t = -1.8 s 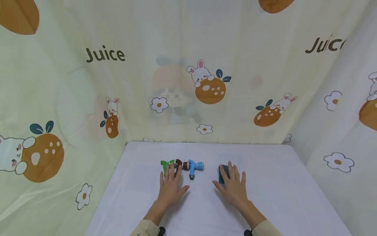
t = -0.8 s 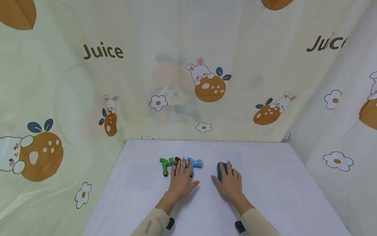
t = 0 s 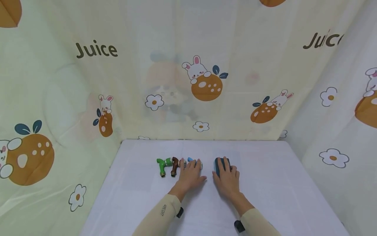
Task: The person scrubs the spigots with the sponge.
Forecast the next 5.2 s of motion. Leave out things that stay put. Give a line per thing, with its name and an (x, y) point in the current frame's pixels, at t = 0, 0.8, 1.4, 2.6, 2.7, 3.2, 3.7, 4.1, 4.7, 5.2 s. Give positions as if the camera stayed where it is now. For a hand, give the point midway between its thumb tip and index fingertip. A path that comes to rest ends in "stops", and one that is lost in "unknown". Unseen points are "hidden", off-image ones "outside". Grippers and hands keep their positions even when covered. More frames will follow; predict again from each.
blue spigot: (191, 161) (200, 171) (194, 168) (188, 157) (188, 157) (190, 165) (193, 168) stops
blue sponge with dark scouring pad: (221, 165) (215, 162) (209, 163) (195, 164) (195, 164) (195, 161) (196, 154) (197, 154) (198, 155) (201, 161)
left hand: (208, 166) (210, 172) (201, 161) stops
right hand: (221, 163) (216, 160) (213, 159) (199, 160) (200, 159) (201, 154) (203, 150) (204, 151) (206, 152) (209, 154)

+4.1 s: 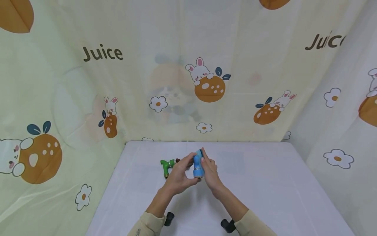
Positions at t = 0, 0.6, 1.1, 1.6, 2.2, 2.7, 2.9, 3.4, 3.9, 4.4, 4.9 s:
blue spigot: (198, 168) (198, 166) (197, 167) (189, 161) (189, 154) (197, 166) (196, 165) (194, 162) (184, 155) stops
blue sponge with dark scouring pad: (200, 154) (202, 155) (205, 161) (205, 163) (199, 164) (204, 159) (207, 158) (206, 158) (198, 166) (193, 163) (195, 161)
left hand: (206, 165) (206, 164) (204, 164) (196, 159) (199, 160) (203, 163) (202, 163) (198, 159) (189, 151) stops
right hand: (207, 151) (209, 152) (213, 154) (211, 158) (204, 162) (209, 157) (209, 158) (212, 158) (206, 164) (199, 162) (200, 161)

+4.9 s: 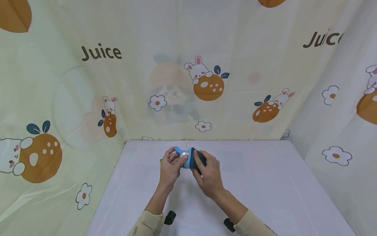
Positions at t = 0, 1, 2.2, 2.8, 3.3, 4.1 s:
blue sponge with dark scouring pad: (194, 159) (196, 163) (198, 165) (202, 165) (194, 166) (195, 164)
right hand: (199, 159) (198, 163) (202, 165) (206, 163) (200, 165) (199, 163)

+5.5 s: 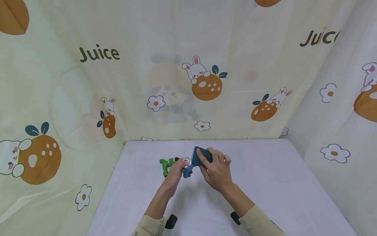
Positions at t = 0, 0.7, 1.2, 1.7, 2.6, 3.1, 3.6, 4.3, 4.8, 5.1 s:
blue spigot: (188, 168) (189, 167) (193, 165) (197, 168) (186, 155) (187, 156) (188, 161) (185, 159) (180, 156) (180, 159)
blue sponge with dark scouring pad: (201, 157) (204, 153) (205, 155) (204, 156) (196, 167) (197, 164) (201, 164) (204, 165) (193, 166) (193, 165)
left hand: (195, 161) (194, 162) (197, 165) (203, 167) (193, 155) (193, 155) (192, 156) (187, 155) (184, 152) (189, 158)
right hand: (204, 156) (208, 151) (210, 148) (210, 150) (201, 163) (202, 162) (203, 162) (208, 159) (201, 165) (198, 165)

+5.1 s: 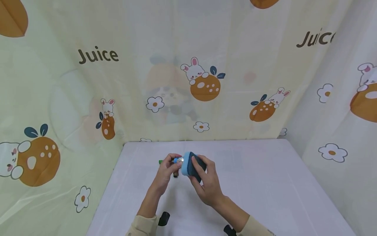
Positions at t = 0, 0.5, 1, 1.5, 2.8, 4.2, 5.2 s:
blue spigot: (179, 160) (180, 165) (183, 168) (185, 166) (181, 157) (186, 168) (180, 162)
blue sponge with dark scouring pad: (192, 165) (193, 166) (196, 163) (202, 161) (192, 164) (202, 158) (196, 161)
left hand: (188, 158) (190, 163) (191, 165) (191, 165) (190, 158) (192, 164) (185, 159)
right hand: (197, 165) (196, 166) (199, 164) (204, 159) (198, 163) (204, 157) (200, 161)

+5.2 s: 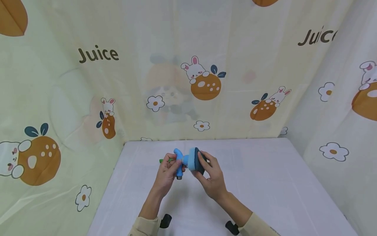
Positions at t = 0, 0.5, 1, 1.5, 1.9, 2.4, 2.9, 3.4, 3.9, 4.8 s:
blue spigot: (181, 161) (184, 160) (188, 162) (187, 161) (185, 159) (185, 160) (186, 162) (187, 165) (186, 166) (184, 179)
blue sponge with dark scouring pad: (196, 161) (198, 161) (200, 165) (200, 162) (198, 162) (199, 162) (197, 164) (199, 161) (198, 160) (205, 163)
left hand: (186, 158) (188, 159) (195, 164) (192, 161) (189, 157) (197, 160) (198, 162) (200, 164) (199, 164) (195, 176)
right hand: (201, 161) (204, 156) (207, 160) (205, 157) (204, 156) (205, 157) (203, 158) (204, 157) (203, 157) (209, 158)

